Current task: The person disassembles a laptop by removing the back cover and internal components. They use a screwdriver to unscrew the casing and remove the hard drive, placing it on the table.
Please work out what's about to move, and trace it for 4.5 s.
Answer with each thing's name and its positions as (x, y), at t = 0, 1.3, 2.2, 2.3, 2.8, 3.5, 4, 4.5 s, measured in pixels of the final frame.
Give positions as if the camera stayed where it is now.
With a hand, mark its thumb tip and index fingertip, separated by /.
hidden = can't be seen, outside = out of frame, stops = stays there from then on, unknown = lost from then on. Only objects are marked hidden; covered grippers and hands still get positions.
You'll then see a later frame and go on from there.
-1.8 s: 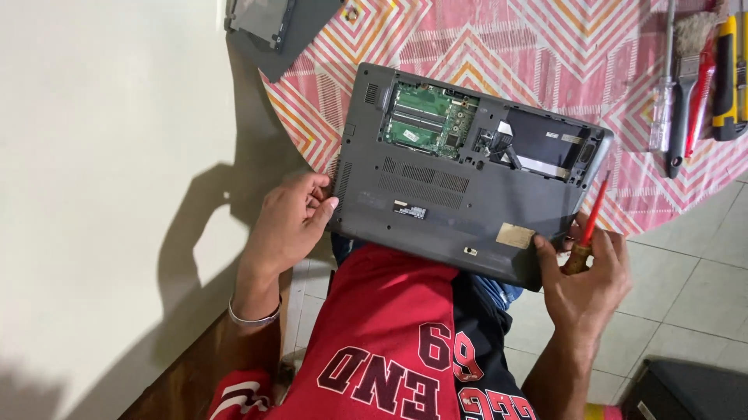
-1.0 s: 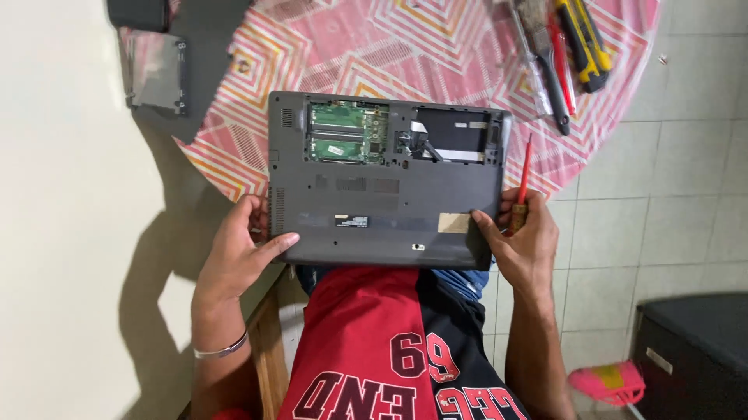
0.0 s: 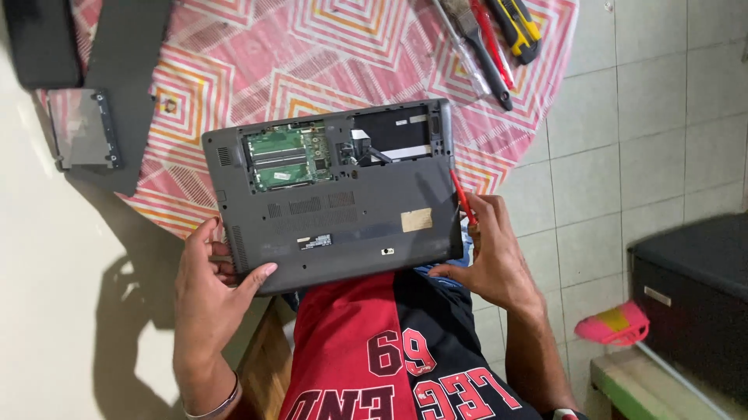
dark gray laptop: (333, 192) (360, 189) (344, 177) (347, 175) (337, 175) (342, 179) (342, 179) (333, 169)
red screwdriver with tan handle: (465, 204) (523, 170) (543, 156) (548, 162) (542, 141) (559, 144) (546, 147) (480, 217)
left hand: (272, 268)/(213, 221) (259, 265)/(209, 220) (226, 251)/(166, 204) (224, 250)/(166, 202) (225, 239)/(161, 202) (210, 219)/(165, 203) (218, 240)/(161, 203) (269, 258)/(236, 246)
right hand: (428, 273)/(462, 195) (468, 191)/(509, 154) (513, 163)/(519, 122) (510, 162)/(520, 124) (482, 167)/(517, 131) (500, 156)/(513, 169) (487, 169)/(541, 127) (433, 246)/(466, 200)

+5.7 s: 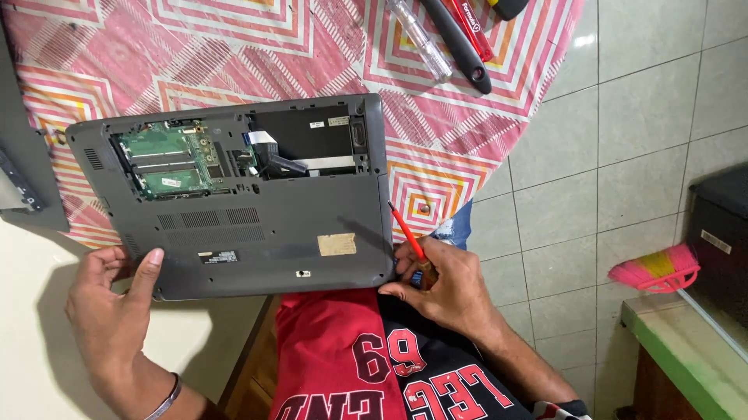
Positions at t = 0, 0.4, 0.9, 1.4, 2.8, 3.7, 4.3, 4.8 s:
dark gray laptop: (240, 198) (248, 189) (273, 159) (292, 219) (234, 326) (224, 317) (241, 253) (232, 202)
red screwdriver with tan handle: (414, 245) (414, 242) (421, 207) (403, 230) (359, 288) (336, 390) (368, 265) (372, 191)
left hand: (157, 254)/(129, 257) (136, 211)/(102, 203) (382, 170)/(348, 122) (350, 217)/(298, 177) (283, 329)/(208, 270) (250, 341)/(168, 281) (314, 235)/(243, 213) (361, 160)/(313, 138)
right hand: (382, 296)/(400, 259) (396, 271)/(399, 246) (423, 227)/(403, 202) (405, 265)/(372, 224) (385, 324)/(363, 345) (346, 407)/(285, 315) (338, 319)/(343, 251) (360, 241)/(379, 186)

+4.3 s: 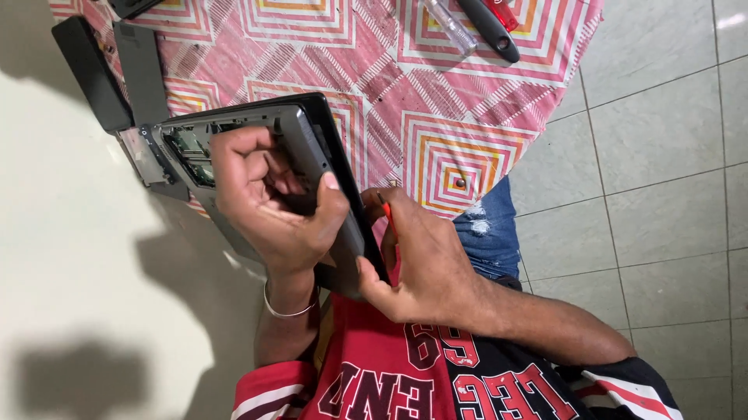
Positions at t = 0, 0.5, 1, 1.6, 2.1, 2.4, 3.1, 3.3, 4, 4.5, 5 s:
dark gray laptop: (280, 187) (287, 163) (289, 154) (287, 167) (281, 178) (282, 178) stops
red screwdriver with tan handle: (388, 216) (407, 163) (421, 148) (415, 148) (434, 174) (437, 173) (430, 192) (427, 184) (523, 188) (665, 165) outside
silver optical drive with yellow label: hidden hidden hidden hidden hidden hidden hidden hidden (428, 191) (553, 114) outside
left hand: (330, 171)/(280, 152) (386, 127)/(344, 107) (382, 155)/(356, 96) (379, 243)/(382, 168) (378, 148)/(364, 130) (377, 134)/(363, 128) (368, 127)/(371, 137) (367, 129)/(370, 139) (363, 128)/(367, 134) (365, 133)/(365, 137) (391, 171)/(359, 148)
right hand: (361, 261)/(366, 201) (395, 208)/(412, 158) (407, 185)/(419, 156) (404, 178)/(424, 160) (406, 188)/(413, 167) (406, 185)/(415, 168) (409, 183)/(407, 170) (403, 197)/(407, 171) (465, 185)/(501, 144) (595, 107)/(633, 82) outside

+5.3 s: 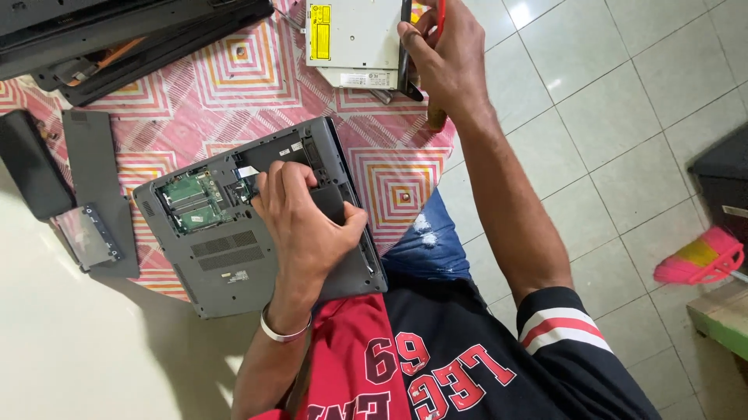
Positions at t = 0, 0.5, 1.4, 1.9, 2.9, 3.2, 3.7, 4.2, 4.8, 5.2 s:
dark gray laptop: (263, 219) (256, 241) (244, 258) (249, 252) (270, 243) (265, 242) (251, 241) (244, 247) (238, 244) (243, 241)
red screwdriver with tan handle: (439, 49) (370, 252) (356, 267) (385, 300) (401, 255) (337, 149) (344, 155) stops
silver optical drive with yellow label: (358, 37) (362, 59) stops
clear-handled screwdriver: (379, 96) (379, 96) (379, 96) (379, 96) hidden hidden hidden hidden (362, 133) (384, 225)
left hand: (345, 206)/(311, 190) (304, 232)/(265, 221) (292, 251)/(256, 238) (294, 244)/(256, 238) (323, 240)/(285, 235) (314, 242)/(278, 237) (316, 233)/(278, 227) (314, 238)/(274, 229) (307, 233)/(266, 226) (301, 233)/(262, 226)
right hand: (406, 21)/(419, 5) (332, 272)/(295, 219) (320, 285)/(287, 216) (354, 272)/(307, 258) (377, 217)/(357, 217) (327, 153)/(338, 131) (362, 112)/(370, 103) (368, 119)/(361, 109) (413, 163)/(377, 151) (421, 263)/(403, 233)

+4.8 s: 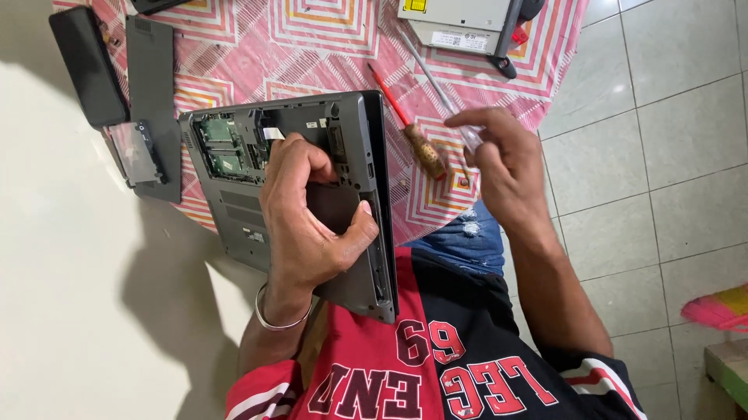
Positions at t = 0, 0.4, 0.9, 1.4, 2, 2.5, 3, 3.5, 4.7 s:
dark gray laptop: (292, 201) (296, 200) (299, 204) (302, 204) (302, 208) (302, 221) (314, 213) (321, 206) (273, 167)
clear-handled screwdriver: (446, 103) (453, 215) (420, 239) (445, 253) (421, 275) (417, 272) (429, 260) (429, 251) (422, 84)
left hand: (365, 204)/(325, 188) (360, 203)/(322, 187) (364, 206)/(323, 195) (370, 210)/(329, 200) (364, 219)/(324, 203) (363, 232)/(322, 216) (394, 234)/(359, 216) (400, 225)/(366, 207) (359, 139)/(346, 135)
right hand: (488, 148)/(450, 125) (476, 260)/(463, 223) (438, 269)/(441, 269) (449, 264)/(423, 242) (422, 284)/(389, 220) (419, 279)/(378, 226) (427, 264)/(396, 225) (427, 261)/(402, 223) (415, 101)/(429, 85)

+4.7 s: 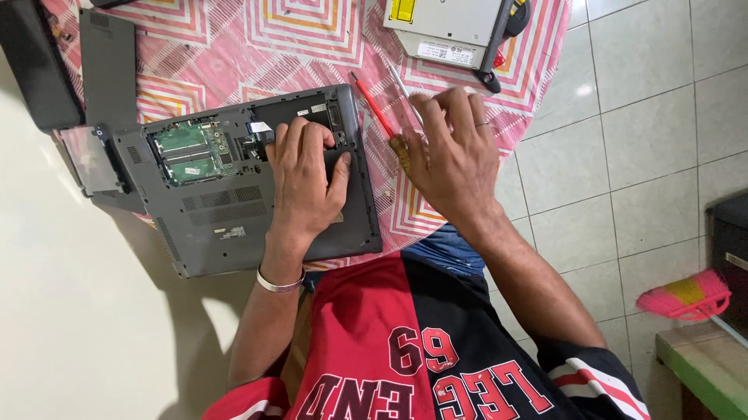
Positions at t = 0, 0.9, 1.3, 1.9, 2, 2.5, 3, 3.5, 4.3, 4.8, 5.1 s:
red screwdriver with tan handle: (386, 126) (401, 167) (380, 155) (373, 155) (373, 160) (360, 143) (342, 161) (336, 162) (349, 148) (381, 143) (359, 142)
clear-handled screwdriver: (409, 103) (345, 126) (345, 126) (345, 126) (345, 126) hidden hidden hidden hidden hidden hidden
left hand: (342, 155)/(329, 151) (332, 159)/(350, 146) (348, 173)/(359, 158) (341, 168)/(360, 159) (349, 168)/(355, 156) (350, 161)/(329, 162) (342, 195)/(322, 175) (358, 182)/(336, 167) (353, 170)/(348, 164) (362, 167)/(339, 167) (383, 175)/(333, 172)
right hand: (403, 120)/(416, 103) (371, 202)/(376, 167) (347, 186)/(343, 158) (315, 216)/(330, 150) (311, 201)/(326, 167) (313, 180)/(276, 186) (303, 210)/(296, 170) (308, 203)/(284, 192) (324, 210)/(282, 192) (321, 171)/(305, 136) (306, 200)/(319, 134)

